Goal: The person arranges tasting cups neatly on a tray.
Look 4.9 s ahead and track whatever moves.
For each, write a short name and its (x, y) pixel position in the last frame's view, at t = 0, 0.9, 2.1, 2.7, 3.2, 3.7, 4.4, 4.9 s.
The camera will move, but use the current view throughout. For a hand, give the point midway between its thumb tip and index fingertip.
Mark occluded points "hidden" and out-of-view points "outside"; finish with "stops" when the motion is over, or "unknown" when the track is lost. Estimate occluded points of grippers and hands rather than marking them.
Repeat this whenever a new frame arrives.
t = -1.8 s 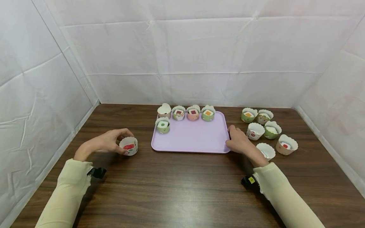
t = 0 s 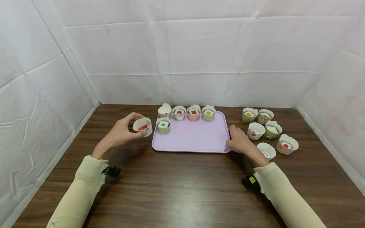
white paper cup with watermelon-topped piece: (143, 127) (167, 118) (179, 124) stops
left hand: (148, 125) (172, 117) (183, 123) (182, 122) (179, 119) (160, 120) (159, 129) (159, 131)

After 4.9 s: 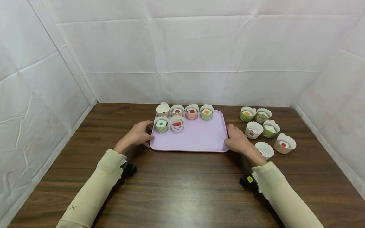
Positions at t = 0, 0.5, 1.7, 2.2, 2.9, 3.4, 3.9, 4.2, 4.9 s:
right hand: (227, 135) (227, 134) (227, 132) (240, 117) (275, 123) (285, 133) (285, 140) stops

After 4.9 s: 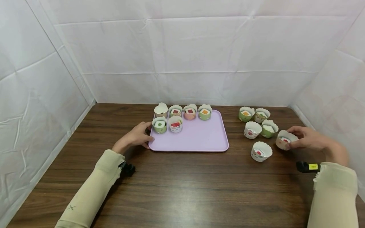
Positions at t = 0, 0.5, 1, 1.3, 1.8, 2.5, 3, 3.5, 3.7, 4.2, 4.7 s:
pink paper cup with red-dot piece: (286, 141) (288, 135) (283, 127) (278, 124) (261, 122) (243, 124) (220, 123) (201, 120) (197, 122) (194, 126) (193, 125)
right hand: (283, 140) (284, 134) (278, 126) (273, 123) (258, 120) (241, 122) (217, 122) (200, 118) (196, 120) (191, 123) (191, 123)

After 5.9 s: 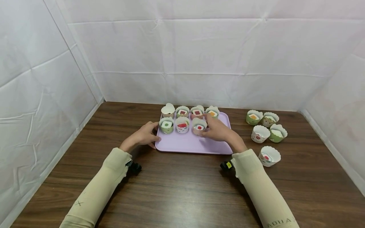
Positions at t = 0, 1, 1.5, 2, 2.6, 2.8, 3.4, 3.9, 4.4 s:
right hand: (202, 124) (225, 127) (254, 136) (266, 146) (267, 154) (266, 154) (266, 155) (266, 154) (265, 152)

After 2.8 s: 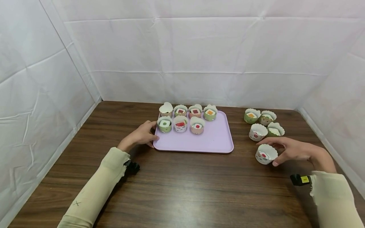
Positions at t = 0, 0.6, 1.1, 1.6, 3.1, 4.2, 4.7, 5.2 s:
white dotted paper cup with red-dot piece: (266, 155) (266, 154) (267, 154) (267, 151) (239, 136) (218, 123) (214, 125) (213, 126)
right hand: (264, 153) (263, 153) (263, 152) (262, 150) (236, 136) (217, 121) (215, 123) (214, 124)

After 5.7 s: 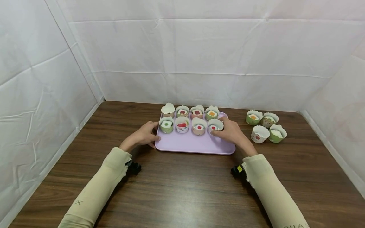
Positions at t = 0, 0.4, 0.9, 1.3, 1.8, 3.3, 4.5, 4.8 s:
right hand: (216, 126) (216, 126) (216, 125) (216, 125) (219, 123) (273, 120) (274, 128) (273, 129)

